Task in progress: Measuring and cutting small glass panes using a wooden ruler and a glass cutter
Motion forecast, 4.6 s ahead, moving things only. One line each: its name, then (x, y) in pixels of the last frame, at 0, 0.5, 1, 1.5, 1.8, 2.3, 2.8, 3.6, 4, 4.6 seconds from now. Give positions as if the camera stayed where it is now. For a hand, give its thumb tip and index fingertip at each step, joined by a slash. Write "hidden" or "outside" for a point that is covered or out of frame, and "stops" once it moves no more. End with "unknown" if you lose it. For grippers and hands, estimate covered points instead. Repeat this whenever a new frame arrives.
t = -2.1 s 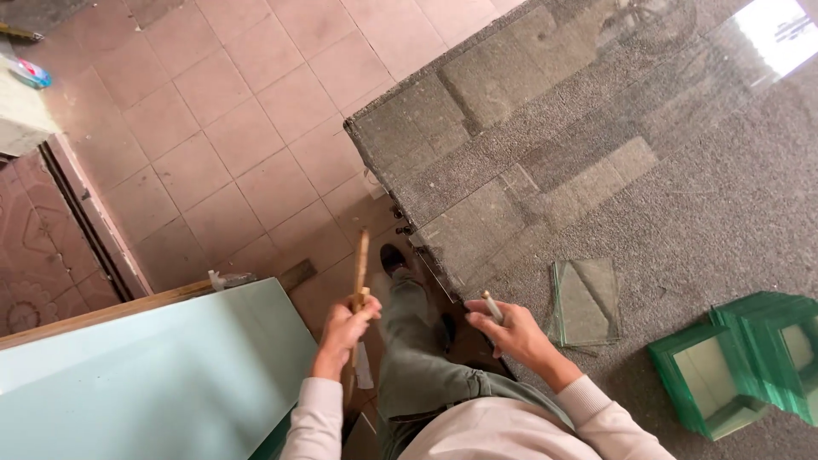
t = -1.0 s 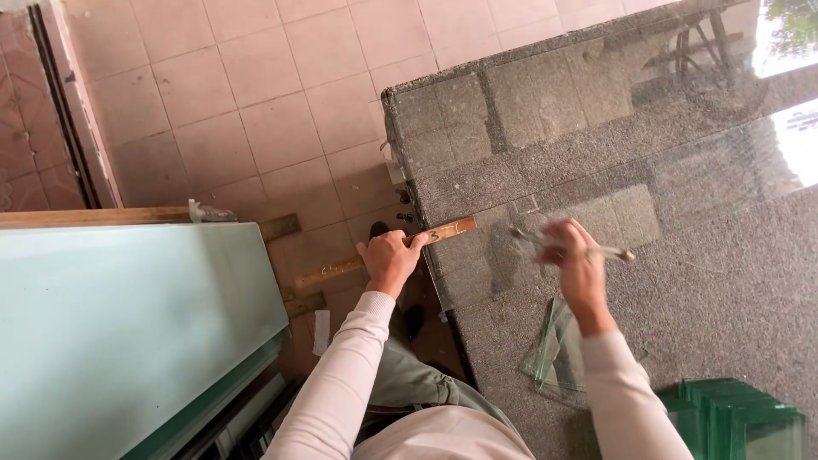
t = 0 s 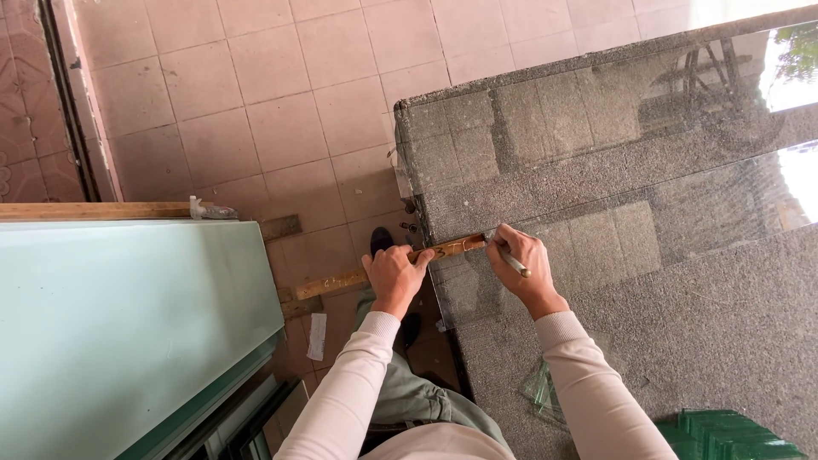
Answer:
wooden ruler: (389, 264) (405, 313) (422, 317) (391, 274) (334, 307) (419, 279) (400, 273) (378, 259) (380, 257) (393, 302)
metal glass cutter: (509, 256) (522, 312) (573, 395) (580, 437) (521, 374) (617, 398) (647, 401) (515, 240) (501, 249) (512, 307)
clear glass strip: (633, 236) (633, 236) (633, 236) (633, 252) (652, 251) (656, 253) (641, 247) (618, 239) stops
left hand: (433, 251)/(412, 262) (453, 303)/(428, 311) (448, 325)/(426, 321) (406, 278)/(406, 277) (362, 305)/(361, 305) (438, 281)/(429, 283) (420, 274)/(402, 275) (417, 244)/(402, 254) (418, 242)/(402, 251) (435, 288)/(415, 297)
right hand: (492, 247)/(499, 250) (510, 300)/(512, 309) (551, 377)/(558, 388) (560, 412)/(553, 421) (500, 371)/(483, 358) (585, 403)/(577, 401) (627, 403)/(607, 405) (499, 233)/(498, 234) (485, 242)/(488, 240) (499, 296)/(502, 304)

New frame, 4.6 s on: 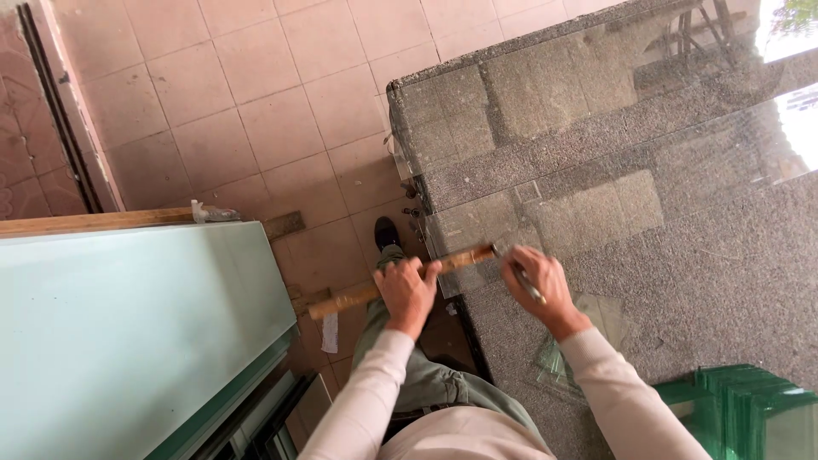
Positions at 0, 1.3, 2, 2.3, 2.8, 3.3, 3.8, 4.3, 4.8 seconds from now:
wooden ruler: (401, 281) (353, 300) (390, 238) (393, 235) (393, 232) (393, 232) (426, 323) (425, 247) (349, 301)
metal glass cutter: (520, 275) (516, 341) (653, 375) (642, 304) (520, 209) (512, 217) (553, 322) (600, 368) (503, 332)
clear glass strip: (633, 198) (633, 198) (633, 198) (633, 198) (633, 198) (633, 198) (633, 198) (618, 209) (594, 214)
left hand: (442, 264)/(423, 275) (383, 297)/(381, 298) (420, 223)/(410, 234) (428, 218)/(415, 229) (428, 217)/(414, 229) (430, 217)/(413, 229) (469, 311)/(445, 322) (442, 244)/(438, 240) (375, 301)/(374, 299)
right hand: (507, 264)/(510, 272) (497, 343)/(486, 334) (643, 378)/(636, 398) (631, 290)/(611, 296) (503, 201)/(501, 204) (496, 208)/(500, 210) (537, 313)/(537, 315) (588, 355)/(573, 356) (483, 337)/(472, 326)

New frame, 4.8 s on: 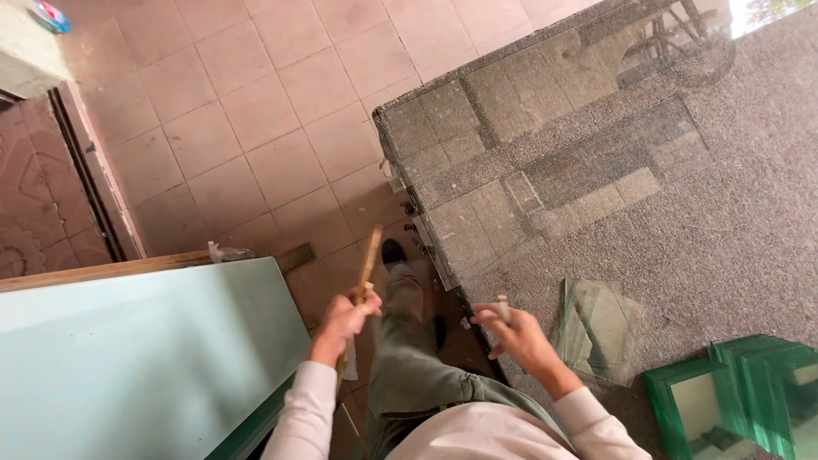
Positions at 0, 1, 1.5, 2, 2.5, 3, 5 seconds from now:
wooden ruler: (357, 302) (402, 251) (386, 237) (386, 233) (413, 293) (425, 254) (404, 233)
metal glass cutter: (502, 313) (649, 320) (547, 206) (488, 196) (525, 275) (573, 342) (584, 245)
clear glass strip: (569, 192) (563, 195) (560, 187) (560, 187) (560, 187) (570, 197) (569, 282)
left hand: (381, 300)/(379, 298) (420, 228)/(411, 243) (418, 215)/(407, 230) (419, 214)/(406, 228) (453, 275)/(432, 289) (448, 255)/(437, 258) (364, 261)/(380, 226)
right hand: (484, 319)/(473, 312) (634, 320)/(618, 326) (545, 190)/(527, 199) (474, 193)/(479, 194) (511, 267)/(513, 273) (561, 334)/(561, 339) (593, 255)/(597, 255)

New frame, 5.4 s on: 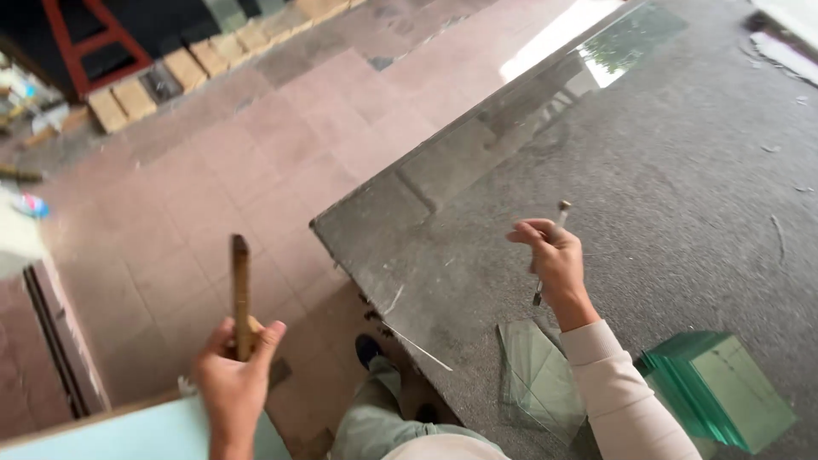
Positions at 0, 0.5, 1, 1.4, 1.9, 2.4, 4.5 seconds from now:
wooden ruler: (242, 335) (287, 375) (318, 329) (318, 323) (318, 323) (322, 329) (327, 329)
metal glass cutter: (551, 249) (507, 271) (447, 235) (401, 244) (398, 269) (400, 283) (564, 319)
clear glass strip: (473, 287) (453, 272) (431, 267) stops
left hand: (276, 324)/(261, 339) (291, 353)/(299, 363) (334, 308)/(333, 321) (340, 299)/(336, 314) (342, 301)/(337, 314) (348, 304)/(340, 321) (352, 305)/(345, 321)
right hand: (521, 227)/(518, 229) (492, 276)/(497, 291) (443, 224)/(435, 231) (387, 245)/(389, 245) (384, 269)/(386, 271) (387, 278)/(393, 280) (547, 327)/(544, 348)

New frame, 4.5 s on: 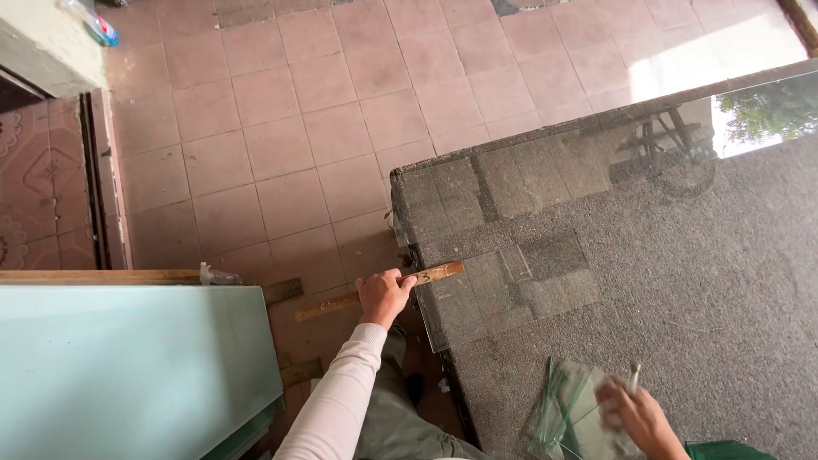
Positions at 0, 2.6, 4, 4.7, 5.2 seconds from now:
wooden ruler: (380, 291) (381, 329) (428, 312) (376, 302) (384, 288)
metal glass cutter: (633, 383) hidden (578, 281) (569, 261) (504, 247)
clear glass strip: (506, 290) hidden (490, 289) (485, 293) (481, 288)
left hand: (413, 278)/(400, 291) (397, 347)/(394, 341) (450, 308)/(432, 306) (393, 280)/(388, 284) (417, 273)/(403, 284)
right hand: (609, 384)/(594, 400) (499, 360)/(483, 349) (558, 296)/(579, 284) (550, 252)/(539, 258) (486, 242)/(489, 241)

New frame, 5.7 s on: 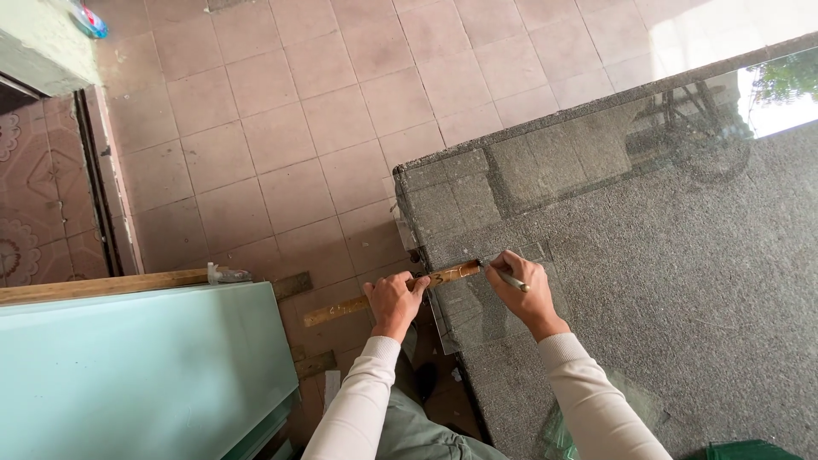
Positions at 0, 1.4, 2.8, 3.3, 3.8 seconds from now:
wooden ruler: (391, 293) (422, 318) (381, 338) (396, 298) (396, 289)
metal glass cutter: (506, 276) (538, 313) (597, 325) (507, 296) (519, 292)
clear glass strip: (493, 296) (499, 302) (489, 306) (469, 304) (473, 302)
left hand: (427, 278)/(413, 292) (449, 306)/(444, 305) (409, 315)/(402, 326) (424, 284)/(414, 292) (429, 276)/(416, 285)
right hand: (488, 272)/(493, 270) (549, 330)/(533, 300) (566, 338)/(586, 330) (491, 316)/(515, 299) (513, 299)/(519, 303)

